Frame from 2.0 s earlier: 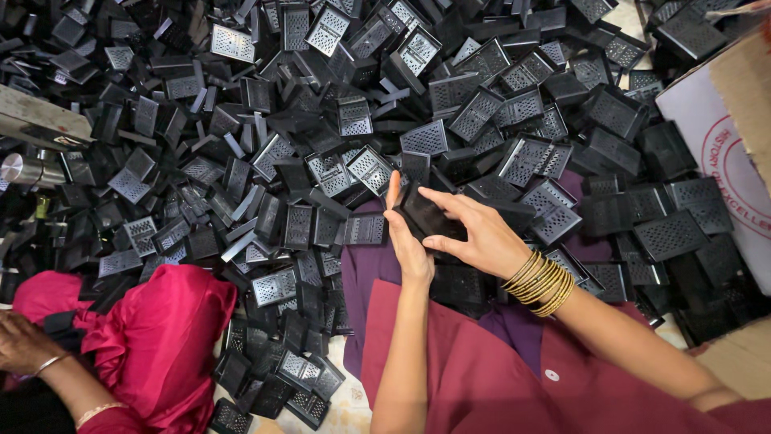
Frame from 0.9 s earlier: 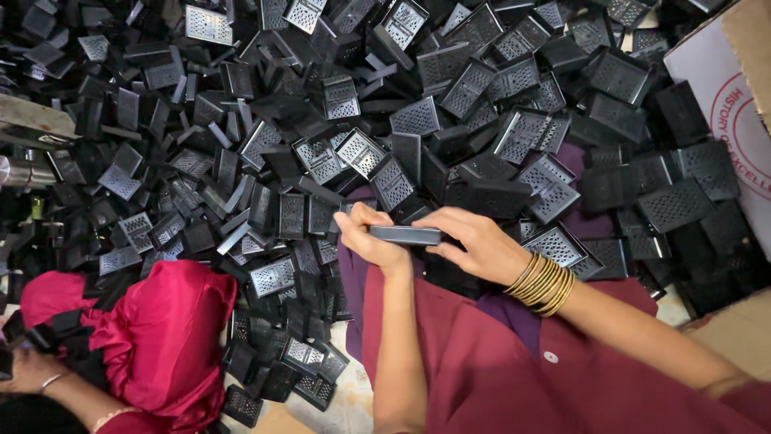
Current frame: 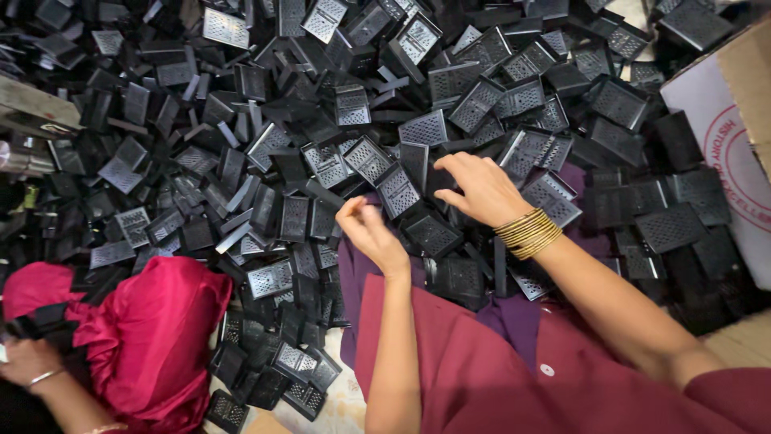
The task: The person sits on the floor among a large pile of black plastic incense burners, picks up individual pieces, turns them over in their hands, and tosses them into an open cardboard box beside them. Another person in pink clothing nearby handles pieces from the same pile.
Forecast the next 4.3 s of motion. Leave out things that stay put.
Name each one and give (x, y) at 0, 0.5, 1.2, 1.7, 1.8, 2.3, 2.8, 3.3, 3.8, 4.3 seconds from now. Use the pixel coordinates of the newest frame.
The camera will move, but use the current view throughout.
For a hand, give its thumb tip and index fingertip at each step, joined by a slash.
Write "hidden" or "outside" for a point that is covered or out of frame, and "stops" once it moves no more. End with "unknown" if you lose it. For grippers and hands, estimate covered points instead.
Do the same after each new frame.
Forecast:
black plastic incense burner: (489, 193) (485, 192) (408, 217) (422, 196) (423, 200) (433, 200) (435, 202) (432, 209) stops
left hand: (372, 205)/(367, 196) (377, 198)/(376, 193) (354, 207)/(392, 181) (387, 198)/(397, 167) (393, 197)/(398, 166) (407, 198)/(416, 166) (410, 201)/(418, 167) (402, 204)/(413, 167) (402, 206)/(413, 168) (376, 214)/(400, 179)
right hand: (441, 191)/(441, 164) (477, 196)/(494, 175) (430, 242)/(418, 205) (434, 228)/(435, 176) (430, 229)/(431, 174) (432, 230)/(431, 160) (433, 223)/(428, 161) (431, 236)/(425, 175) (431, 236)/(423, 176) (439, 229)/(440, 167)

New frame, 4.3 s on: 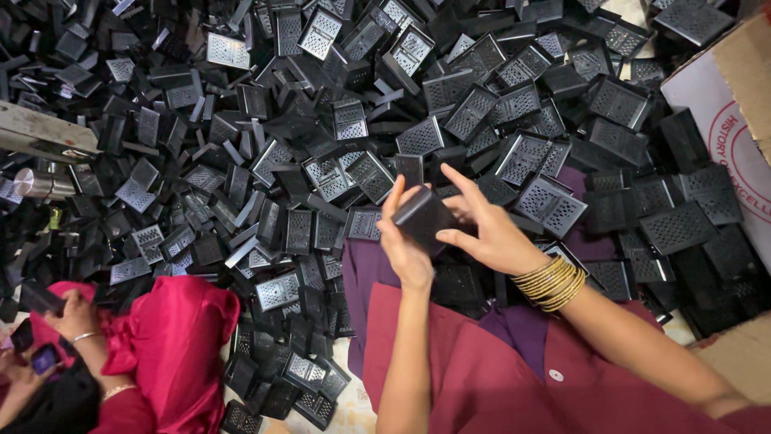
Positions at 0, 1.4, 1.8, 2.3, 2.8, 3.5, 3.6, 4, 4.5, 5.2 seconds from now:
black plastic incense burner: hidden (498, 216) (498, 216) (377, 215) (393, 211) (419, 203) (426, 209) (415, 208) (405, 203) (425, 206)
black plastic incense burner: hidden hidden hidden hidden hidden (441, 153) (432, 178) (437, 188) (434, 219) (433, 204)
perforated black incense burner: (524, 159) (524, 159) (540, 140) stops
left hand: (375, 227)/(399, 190) (376, 220)/(391, 211) (465, 214)/(448, 201) (402, 215)/(355, 196) (385, 208)/(362, 192) (394, 199)/(392, 175) (399, 197)/(402, 174) (419, 201)/(398, 174) (402, 206)/(406, 173) (401, 203)/(405, 170)
right hand: (438, 240)/(435, 178) (581, 151)/(583, 126) (571, 122)/(572, 110) (424, 190)/(421, 183) (381, 110)/(380, 92) (467, 143)/(472, 128) (472, 177)/(472, 167) (462, 215)/(463, 175) (452, 243)/(449, 219) (433, 237)/(432, 179)

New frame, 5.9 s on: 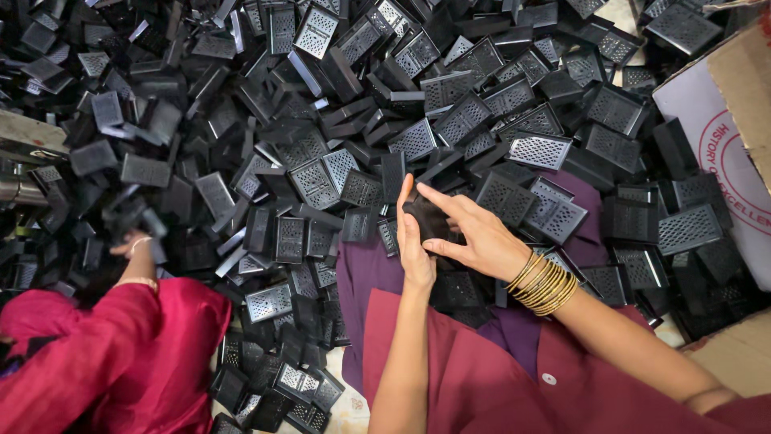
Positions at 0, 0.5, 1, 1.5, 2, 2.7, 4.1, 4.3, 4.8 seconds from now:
black plastic incense burner: (425, 219) (425, 218) (425, 220) (424, 216) (429, 221) (423, 212) (419, 253) (439, 250) hidden
black plastic incense burner: (434, 217) (434, 217) (434, 219) (435, 215) (438, 221) (431, 215) (421, 257) (440, 256) hidden
left hand: (404, 214)/(408, 178) (405, 217)/(405, 179) (405, 218)/(406, 180) (406, 220)/(403, 180) (409, 219)/(409, 181) (426, 212)/(415, 190) (370, 230)/(390, 246) (403, 220)/(404, 239) (405, 207)/(411, 200)
right hand: (427, 249)/(423, 185) (428, 246)/(422, 188) (432, 247)/(423, 189) (437, 243)/(429, 186) (433, 249)/(422, 191) (439, 253)/(423, 196) (442, 269)/(448, 251) (460, 269)/(466, 249) outside/(751, 108)

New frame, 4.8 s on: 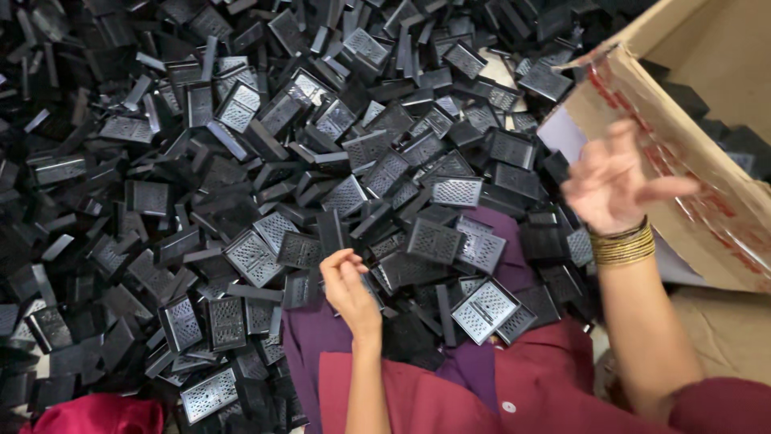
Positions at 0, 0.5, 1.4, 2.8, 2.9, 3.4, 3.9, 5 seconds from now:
black plastic incense burner: hidden hidden hidden hidden hidden (313, 113) (359, 223) (388, 257)
left hand: (345, 263)/(350, 254) (362, 258)/(366, 259) (362, 262)/(366, 262) (316, 260)/(339, 232) (322, 257)/(345, 234) (336, 251)/(355, 238) (332, 260)/(333, 229) (340, 266)/(361, 232)
right hand: (640, 174)/(599, 144) (389, 105)/(386, 91) (317, 109)/(317, 92) (330, 153)/(324, 136) (331, 120)/(315, 102) (315, 122)/(304, 103) (393, 253)/(377, 236) (395, 289)/(397, 256)

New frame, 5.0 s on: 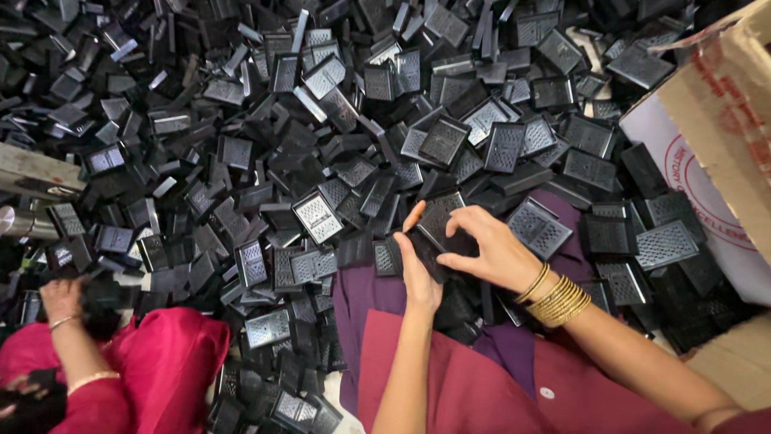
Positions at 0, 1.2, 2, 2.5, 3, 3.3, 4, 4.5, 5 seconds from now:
black plastic incense burner: (441, 231) (431, 238) (427, 245) (428, 245) (427, 246) (429, 249) (413, 280) (418, 264) (723, 115)
left hand: (394, 233)/(417, 205) (400, 238)/(414, 205) (392, 242)/(401, 207) (393, 242)/(403, 208) (396, 242)/(406, 208) (402, 245)/(409, 208) (332, 277)/(380, 277) (373, 252)/(387, 265) (353, 251)/(373, 237)
right hand: (443, 263)/(450, 231) (433, 257)/(429, 209) (426, 267)/(418, 219) (427, 268)/(417, 222) (426, 269)/(417, 225) (428, 273)/(417, 228) (434, 292)/(422, 269) (438, 275)/(437, 262) (723, 164)/(655, 137)

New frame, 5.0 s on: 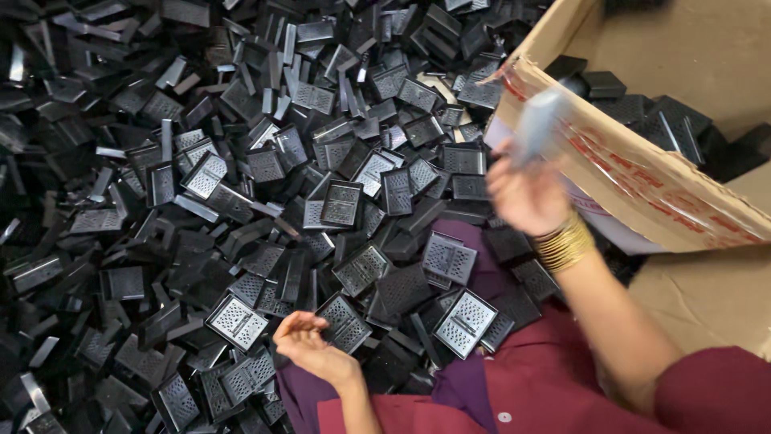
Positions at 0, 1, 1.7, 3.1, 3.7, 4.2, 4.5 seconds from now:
black plastic incense burner: hidden hidden (425, 226) (351, 305) (361, 307) stops
black plastic incense burner: hidden hidden hidden (394, 190) (370, 288) (366, 301) (365, 302)
left hand: (285, 341)/(304, 317) (312, 321)/(321, 318) (360, 301)/(347, 292) (318, 311)/(324, 277) (337, 305)/(341, 270) stops
right hand: (555, 163)/(502, 154) (445, 135)/(457, 116) (431, 223)/(435, 209) (406, 204)/(403, 187) (376, 310)/(370, 270) (374, 324)/(351, 272) (374, 331)/(345, 278)

